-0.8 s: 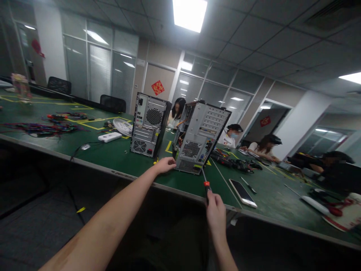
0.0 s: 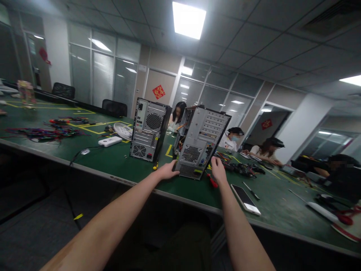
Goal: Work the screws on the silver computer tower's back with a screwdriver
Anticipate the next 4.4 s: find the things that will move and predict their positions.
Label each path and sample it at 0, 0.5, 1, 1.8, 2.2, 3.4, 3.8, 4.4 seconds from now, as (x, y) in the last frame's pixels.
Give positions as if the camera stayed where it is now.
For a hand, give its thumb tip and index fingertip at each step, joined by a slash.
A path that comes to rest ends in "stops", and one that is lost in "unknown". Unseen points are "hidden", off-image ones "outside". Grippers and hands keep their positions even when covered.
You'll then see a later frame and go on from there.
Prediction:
large open-sided computer tower: (201, 142) (201, 142) (202, 143) (215, 145) stops
small silver and black computer tower: (150, 130) (150, 130) (150, 130) (150, 130) (150, 130) (150, 130) (161, 135) (173, 141)
yellow and black screwdriver: (156, 164) (156, 164) (156, 164) (156, 164) (156, 164) (165, 145) (177, 152) (188, 169)
left hand: (179, 173)/(178, 162) (182, 172)/(181, 160) (181, 171)/(182, 159) (191, 175)/(190, 163) (144, 136)/(144, 138) (139, 135)/(140, 138) (147, 144)/(149, 144) (150, 150)/(151, 152)
right hand: (213, 157)/(210, 158) (211, 153)/(210, 151) (211, 154)/(211, 152) (226, 156)/(228, 155) (171, 164)/(175, 166) (157, 145)/(160, 144) (170, 152)/(170, 152) (181, 170)/(181, 172)

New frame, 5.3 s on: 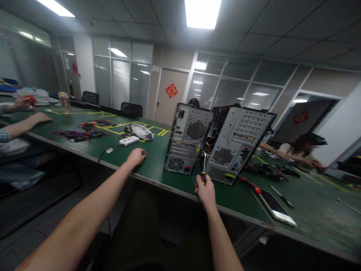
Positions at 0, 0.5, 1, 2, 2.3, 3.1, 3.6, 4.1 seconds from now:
yellow and black screwdriver: (204, 173) (205, 180) (201, 188) (196, 188) (196, 188) (189, 185) (176, 184) (171, 180)
left hand: (147, 156)/(147, 157) (176, 166)/(176, 166) (180, 171)/(180, 170) (181, 172)/(179, 172) (181, 173)/(180, 172) (179, 170)/(178, 168) (173, 162)/(166, 164) (171, 159)/(169, 160)
right hand: (197, 174)/(200, 180) (207, 187)/(208, 184) (206, 194)/(204, 189) (202, 191)/(200, 190) (202, 189)/(201, 191) (195, 196)/(193, 193) (180, 205)/(175, 195) (170, 203)/(165, 190)

